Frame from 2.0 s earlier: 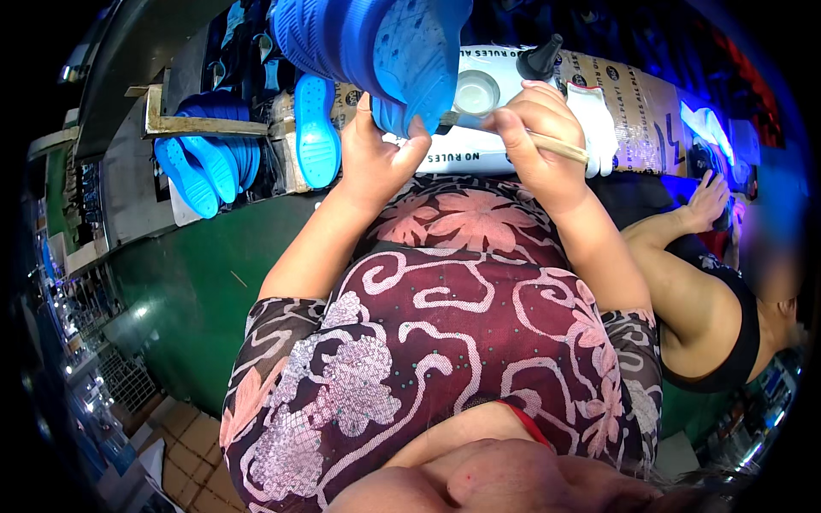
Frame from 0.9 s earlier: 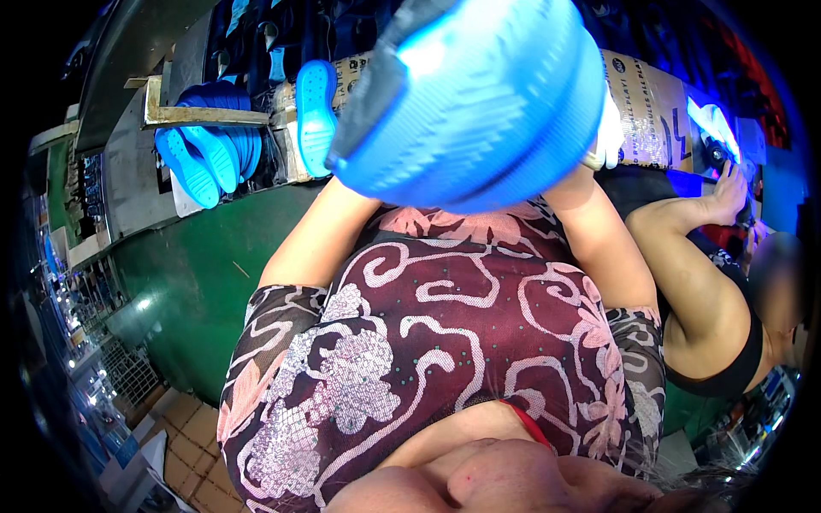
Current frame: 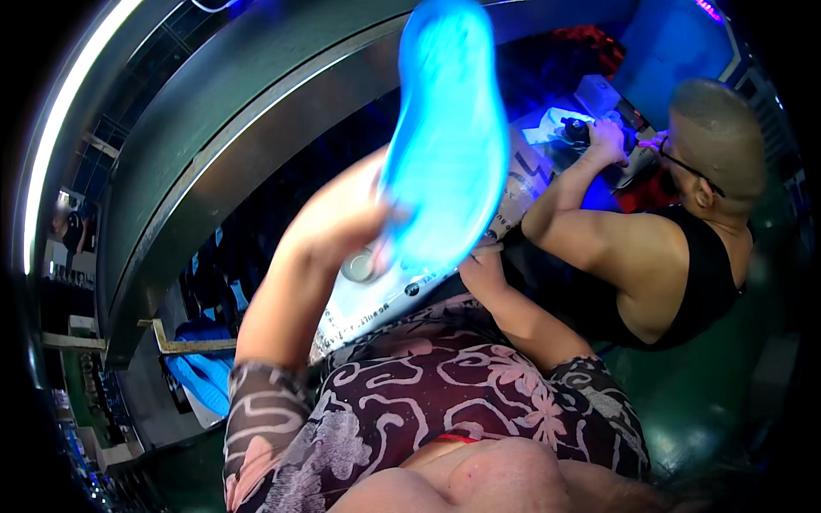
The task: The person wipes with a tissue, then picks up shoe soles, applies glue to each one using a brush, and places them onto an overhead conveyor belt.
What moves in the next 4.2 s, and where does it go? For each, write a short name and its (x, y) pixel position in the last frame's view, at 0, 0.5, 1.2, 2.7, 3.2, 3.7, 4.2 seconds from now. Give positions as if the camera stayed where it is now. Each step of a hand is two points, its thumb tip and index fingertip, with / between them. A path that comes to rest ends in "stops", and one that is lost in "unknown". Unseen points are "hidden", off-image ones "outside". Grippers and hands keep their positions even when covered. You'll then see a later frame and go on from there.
wooden-handled glue brush: (482, 250) (444, 264) (413, 270) (370, 305) (367, 306) (363, 299) (413, 279)
blue shoe sole: (268, 342) (268, 342) (286, 342) (283, 290) (278, 295) (299, 285) (222, 292)
left hand: (419, 187)/(432, 141) (311, 197)/(314, 180) (291, 368)/(281, 362) (321, 326)/(295, 308) (316, 324)/(288, 307) (325, 324)/(294, 307) (276, 328)/(257, 302)
right hand: (447, 239)/(445, 254) (436, 246)/(432, 263) (402, 257)/(400, 273) (354, 301)/(366, 301) (352, 306)/(364, 304) (343, 299)/(356, 302) (386, 277)/(391, 284)

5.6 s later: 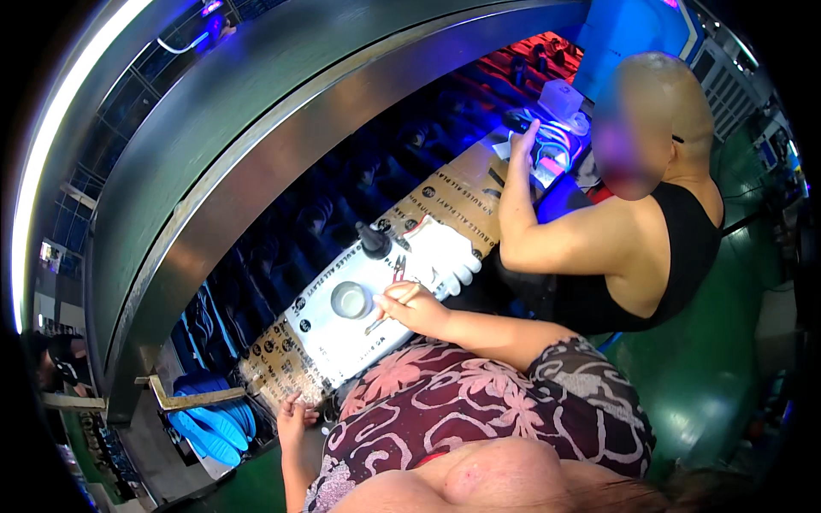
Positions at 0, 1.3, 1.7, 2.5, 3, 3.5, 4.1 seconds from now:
wooden-handled glue brush: (391, 309) (241, 411) (267, 419) (330, 364) (347, 304) (391, 294) (383, 338)
blue shoe sole: hidden (217, 404) (237, 426) (285, 363) (270, 371) (272, 380) (259, 354)
blue shoe sole: hidden (196, 438) (224, 466) (253, 405) (229, 397) stops
double stack of blue shoe soles: (212, 421) (203, 426) (226, 449) (267, 386) (251, 389) stops
left hand: (300, 401)/(297, 393) (190, 434)/(206, 427) (230, 467)/(232, 450) (238, 417)/(248, 406) (278, 414)/(266, 406) (270, 407)/(258, 399) (308, 380)/(294, 364)
right hand: (378, 300)/(384, 316) (234, 434)/(241, 394) (245, 440)/(246, 405) (291, 385)/(295, 353) (319, 291)/(316, 300) (395, 275)/(386, 290) (370, 328)/(370, 336)

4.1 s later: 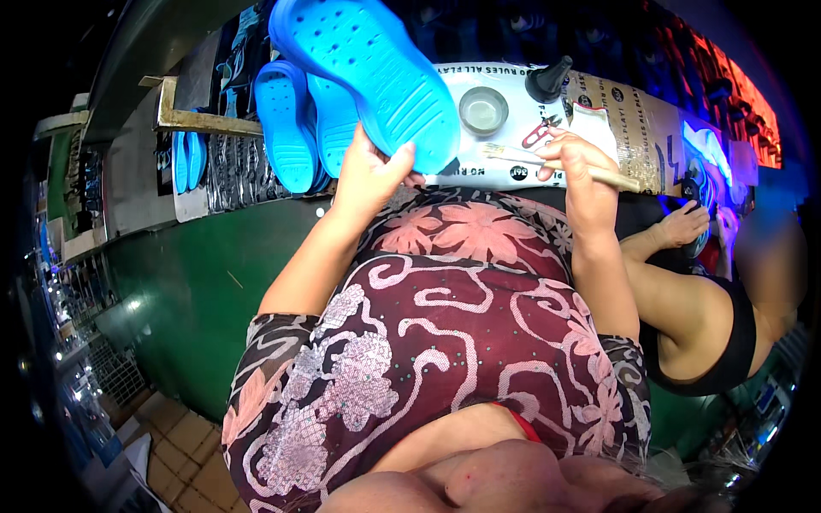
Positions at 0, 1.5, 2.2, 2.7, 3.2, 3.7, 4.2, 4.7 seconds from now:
wooden-handled glue brush: (562, 165) (511, 178) (513, 190) (575, 181) (581, 206) (564, 208) (543, 204) hidden
blue shoe sole: (372, 80) (363, 88) (314, 105) (284, 52) hidden hidden hidden hidden
left hand: (415, 145)/(403, 118) (412, 148)/(398, 116) (407, 144)/(391, 111) (402, 120)/(352, 71) unknown
right hand: (564, 145)/(541, 151) (488, 171)/(495, 168) (495, 172)/(497, 176) (573, 155)/(553, 164) (587, 188)/(571, 196) (565, 187)/(544, 191) (548, 183)/(527, 192) (543, 205)/(521, 208)

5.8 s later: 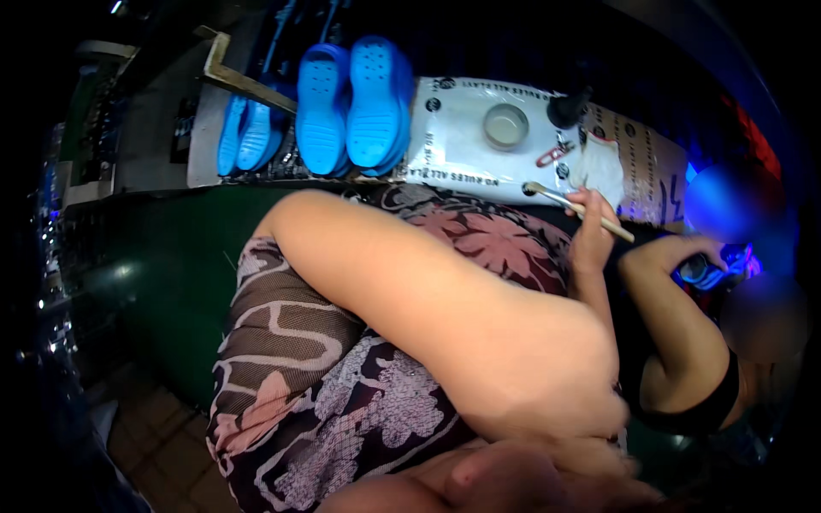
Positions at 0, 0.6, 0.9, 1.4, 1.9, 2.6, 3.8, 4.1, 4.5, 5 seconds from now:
wooden-handled glue brush: (579, 209) (583, 166) (579, 167) (525, 135) (566, 137) (531, 174) (546, 171) (541, 178) (557, 177) (572, 176)
blue shoe sole: (322, 110) (322, 110) (323, 92) (327, 108) (381, 55) (466, 68) (461, 75) (505, 92) (559, 128) (317, 75)
left hand: (530, 427)/(547, 419) (354, 133)/(346, 115) (300, 132)/(289, 118) (300, 153)/(308, 146) (390, 130)/(378, 112) (448, 140)/(425, 91) (448, 139)/(433, 91) (461, 146)/(442, 94) (465, 147)/(457, 95) (327, 115)/(319, 99)
right hand: (592, 192)/(571, 197) (594, 148)/(572, 154) (586, 150)/(567, 155) (515, 127)/(520, 129) (580, 121)/(559, 124) (525, 153)/(515, 163) (535, 146)/(530, 163) (522, 152)/(524, 166) (525, 154)/(529, 167) (578, 152)/(557, 164)

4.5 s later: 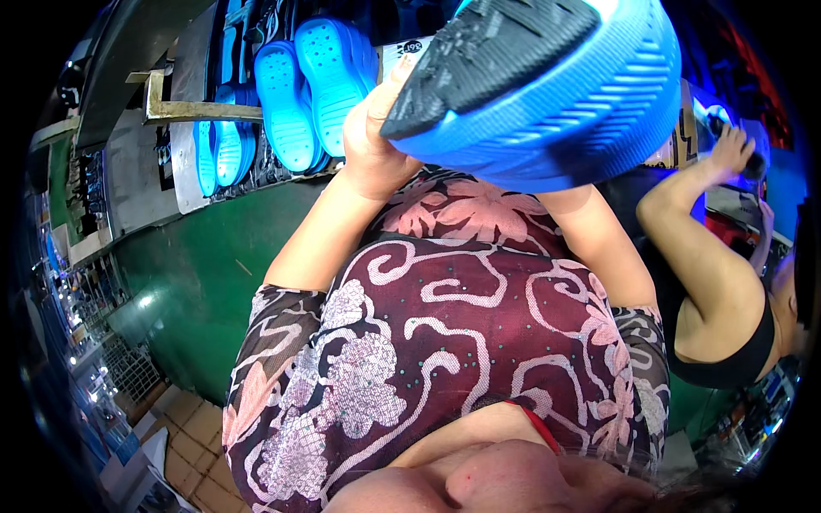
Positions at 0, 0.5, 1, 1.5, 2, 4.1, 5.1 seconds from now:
wooden-handled glue brush: (550, 134) (569, 129) (561, 125) (567, 129) (559, 124) (567, 124) (572, 123)
blue shoe sole: (539, 90) (244, 105) (355, 187) (261, 134) (285, 183) (363, 143) (307, 101)
left hand: (438, 118)/(413, 63) (284, 119)/(271, 105) (313, 171)/(322, 144) (270, 124)/(254, 113) (272, 176)/(265, 161) (318, 137)/(324, 106) (312, 124)/(319, 120)
right hand: (506, 119)/(514, 132) (571, 100)/(549, 116) (562, 97)/(541, 111) (574, 104)/(550, 113) (564, 98)/(540, 111) (579, 99)/(555, 110) (583, 98)/(559, 109)

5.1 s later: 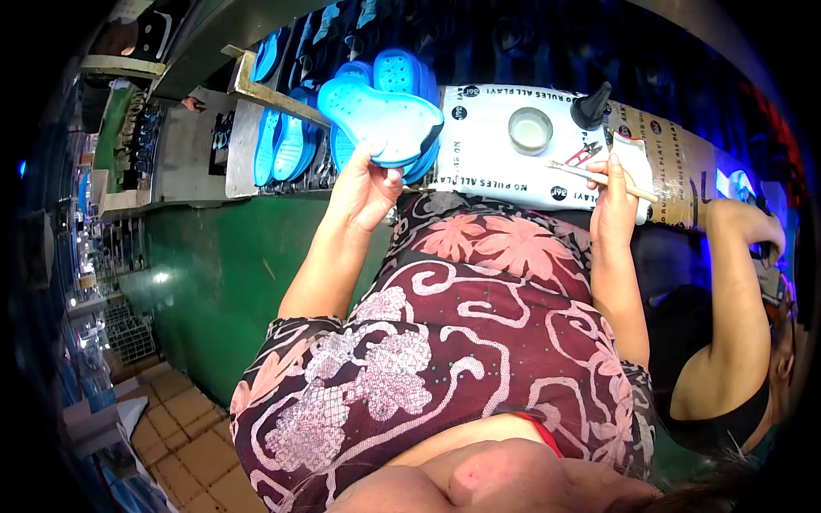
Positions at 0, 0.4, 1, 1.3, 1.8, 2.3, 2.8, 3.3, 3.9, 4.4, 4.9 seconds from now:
wooden-handled glue brush: (603, 180) (603, 140) (578, 112) (624, 138) (629, 195) (618, 202) (608, 194) (604, 179) (591, 185) (585, 178) (586, 180)
blue shoe sole: (378, 119) (410, 114) (433, 113) (435, 112) (633, 125) hidden hidden hidden hidden hidden hidden
left hand: (380, 140)/(386, 138) (410, 135)/(418, 133) (433, 139)/(440, 138) (433, 134)/(439, 133) (608, 149)/(602, 140) unknown
right hand: (615, 157)/(594, 166) (642, 123)/(607, 125) (620, 97)/(579, 96) (657, 132)/(627, 129) (629, 177)/(607, 175) (630, 192)/(608, 188) (610, 179)/(589, 179) (622, 170)/(603, 169) (610, 177)/(592, 177) (603, 166)/(584, 169) (602, 170)/(583, 172)

